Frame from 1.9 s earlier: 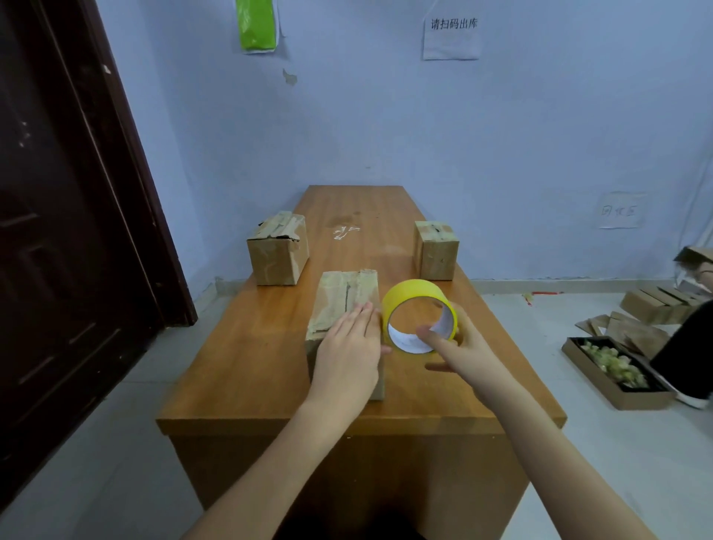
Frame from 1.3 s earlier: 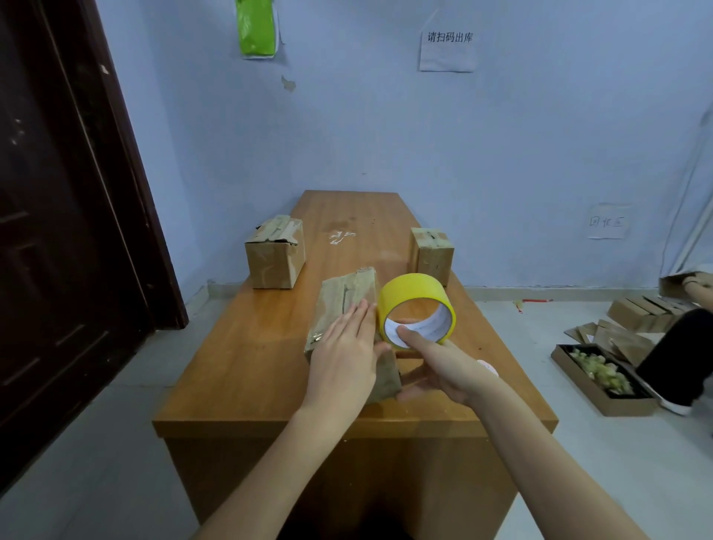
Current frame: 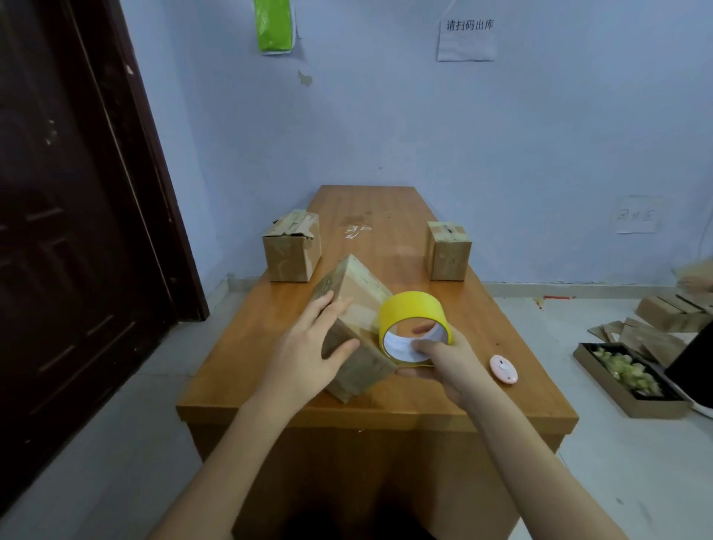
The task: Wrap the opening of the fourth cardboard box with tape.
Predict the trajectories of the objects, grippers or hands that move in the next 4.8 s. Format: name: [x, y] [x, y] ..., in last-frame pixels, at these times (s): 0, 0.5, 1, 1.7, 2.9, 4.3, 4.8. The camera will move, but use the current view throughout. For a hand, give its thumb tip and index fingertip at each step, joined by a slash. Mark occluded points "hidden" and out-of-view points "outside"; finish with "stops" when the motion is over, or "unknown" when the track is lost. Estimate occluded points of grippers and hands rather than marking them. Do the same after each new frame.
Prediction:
brown cardboard box: [355, 327] [364, 347] [366, 343] [367, 339] [364, 336] [356, 334] [359, 305]
yellow tape roll: [414, 328] [391, 312] [412, 315] [446, 332] [441, 345] [430, 348] [437, 303]
left hand: [359, 336]/[353, 290] [352, 365]/[331, 326] [360, 371]/[350, 330] [360, 377]/[352, 333] [401, 359]/[374, 296] [408, 364]/[402, 304] [408, 346]/[390, 296]
right hand: [410, 342]/[410, 334] [408, 314]/[411, 320] [428, 313]/[425, 314] [461, 337]/[454, 331] [456, 353]/[451, 344] [426, 363]/[430, 359] [411, 311]/[414, 308]

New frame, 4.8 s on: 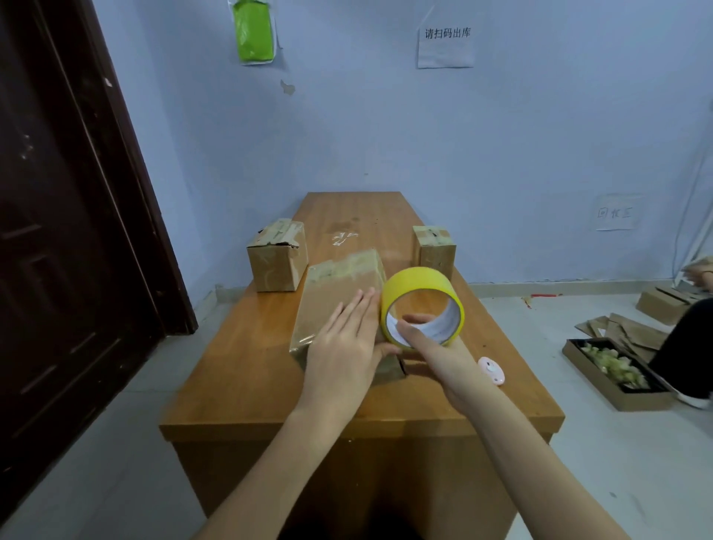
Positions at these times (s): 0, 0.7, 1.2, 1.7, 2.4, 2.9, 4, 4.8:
brown cardboard box: [343, 314] [356, 345] [342, 353] [345, 351] [341, 346] [346, 344] [353, 344] [355, 342]
yellow tape roll: [421, 308] [395, 316] [351, 309] [372, 309] [391, 310] [396, 315] [384, 296] [436, 319]
left hand: [394, 353]/[374, 304] [360, 339]/[339, 294] [327, 372]/[313, 342] [338, 367]/[318, 321] [349, 368]/[334, 330] [355, 369]/[343, 332] [359, 364]/[344, 328] [364, 363]/[350, 326]
right hand: [395, 318]/[399, 315] [416, 317]/[406, 312] [368, 317]/[369, 314] [383, 321]/[382, 313] [390, 327]/[393, 314] [412, 323]/[406, 319] [406, 291]/[404, 286] [454, 311]/[456, 310]

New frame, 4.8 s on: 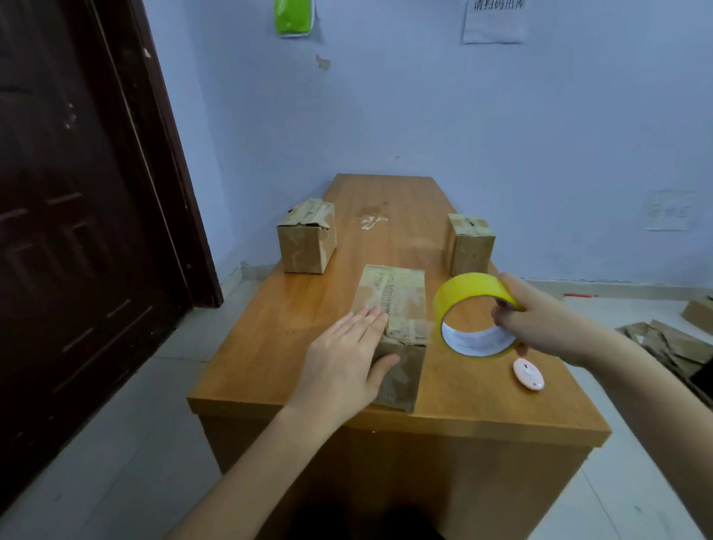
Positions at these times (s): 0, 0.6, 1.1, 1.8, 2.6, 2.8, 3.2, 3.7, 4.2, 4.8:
brown cardboard box: [388, 333] [388, 324] [387, 327] [384, 321] [376, 327] [366, 329] [336, 335] [319, 345] [329, 346] [333, 344]
yellow tape roll: [477, 315] [468, 331] [464, 333] [455, 325] [438, 332] [416, 321] [366, 307] [338, 308] [348, 307] [368, 311]
left hand: [396, 356]/[383, 316] [432, 364]/[423, 310] [428, 371]/[386, 318] [432, 342]/[396, 279] [390, 333]/[358, 282] [371, 331]/[337, 279] [323, 338]/[304, 309] [297, 353]/[282, 323] [300, 357]/[298, 327] [336, 357]/[319, 304]
right hand: [497, 308]/[500, 307] [487, 325]/[499, 327] [481, 328]/[492, 330] [445, 338]/[453, 318] [451, 345]/[448, 330] [439, 328]/[430, 313] [391, 307]/[382, 288] [357, 312]/[361, 303] [368, 302]/[370, 293] [385, 297]/[381, 285]

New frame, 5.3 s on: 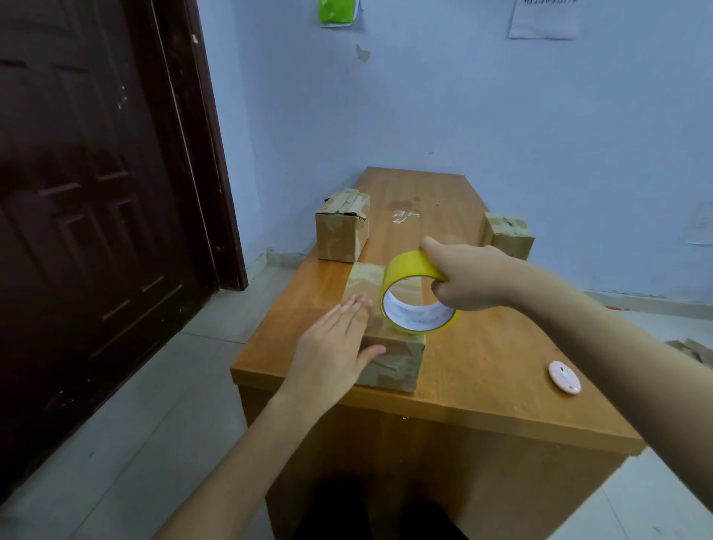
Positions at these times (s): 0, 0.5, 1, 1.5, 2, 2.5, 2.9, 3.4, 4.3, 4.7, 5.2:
brown cardboard box: [380, 327] [381, 326] [386, 327] [387, 325] [387, 323] [389, 322] [398, 309] [417, 333] [409, 324] [415, 324] [412, 319]
yellow tape roll: [418, 292] [455, 314] [485, 342] [464, 354] [461, 356] [462, 359] [481, 335] [430, 286] [467, 299] [470, 298] [497, 321]
left hand: [383, 350]/[365, 308] [380, 349]/[368, 311] [383, 351]/[370, 312] [389, 352]/[382, 300] [427, 345]/[436, 299] [431, 357]/[440, 291] [440, 339]/[445, 281] [411, 331]/[390, 291] [392, 338]/[377, 305] [421, 341]/[405, 291] [415, 345]/[397, 302]
right hand: [435, 278]/[434, 266] [470, 292]/[462, 282] [493, 311]/[473, 302] [476, 328]/[463, 320] [473, 331]/[460, 317] [478, 337]/[461, 323] [470, 337]/[486, 307] [425, 256]/[429, 244] [427, 285]/[430, 272] [428, 281]/[428, 274] [457, 313]/[452, 298]

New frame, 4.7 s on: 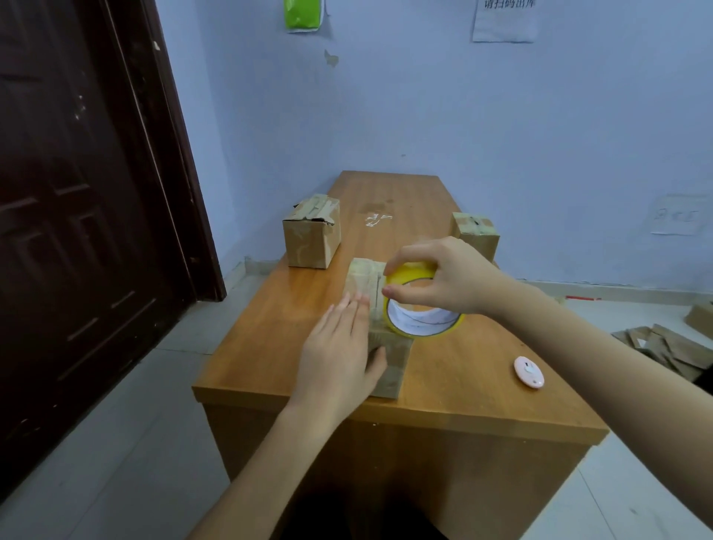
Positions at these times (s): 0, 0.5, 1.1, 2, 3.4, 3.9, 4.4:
brown cardboard box: [375, 330] [373, 324] [375, 323] [369, 317] [376, 320] [357, 331] [344, 335]
yellow tape roll: [423, 301] [452, 322] [447, 340] [443, 342] [441, 318] [399, 309] [364, 300]
left hand: [382, 345]/[364, 296] [377, 351]/[358, 308] [390, 351]/[366, 302] [402, 338]/[407, 281] [376, 321]/[352, 276] [358, 343]/[341, 290] [348, 343]/[327, 302]
right hand: [380, 286]/[383, 278] [412, 316]/[410, 301] [413, 332]/[412, 316] [406, 332]/[410, 317] [393, 307]/[401, 295] [342, 278]/[365, 288] [326, 297]/[331, 254]

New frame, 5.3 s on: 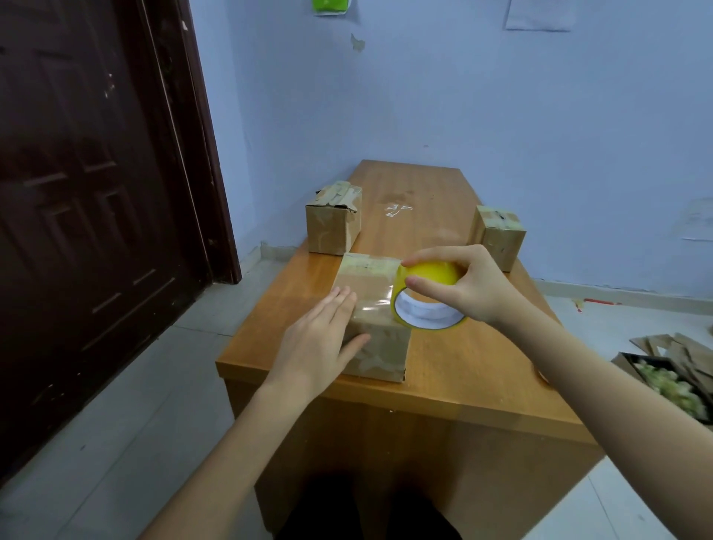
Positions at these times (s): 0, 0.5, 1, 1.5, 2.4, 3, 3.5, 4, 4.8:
brown cardboard box: [369, 316] [372, 316] [376, 314] [370, 311] [455, 318] [421, 322] [422, 317] [425, 317] [428, 309]
yellow tape roll: [430, 294] [463, 334] [446, 345] [446, 347] [498, 284] [440, 277] [488, 285] [490, 290] [500, 329]
left hand: [369, 333]/[355, 288] [366, 334]/[355, 289] [396, 322]/[377, 269] [420, 340]/[425, 295] [470, 315]/[444, 273] [412, 325]/[392, 297] [416, 320]/[398, 281] [415, 321]/[402, 289] [470, 335]/[475, 282]
right hand: [406, 278]/[403, 268] [435, 313]/[430, 310] [422, 323]/[413, 321] [422, 324]/[412, 317] [489, 302]/[495, 283] [461, 281]/[464, 274] [503, 301]/[503, 293] [499, 312]/[491, 301] [502, 349]/[497, 343]

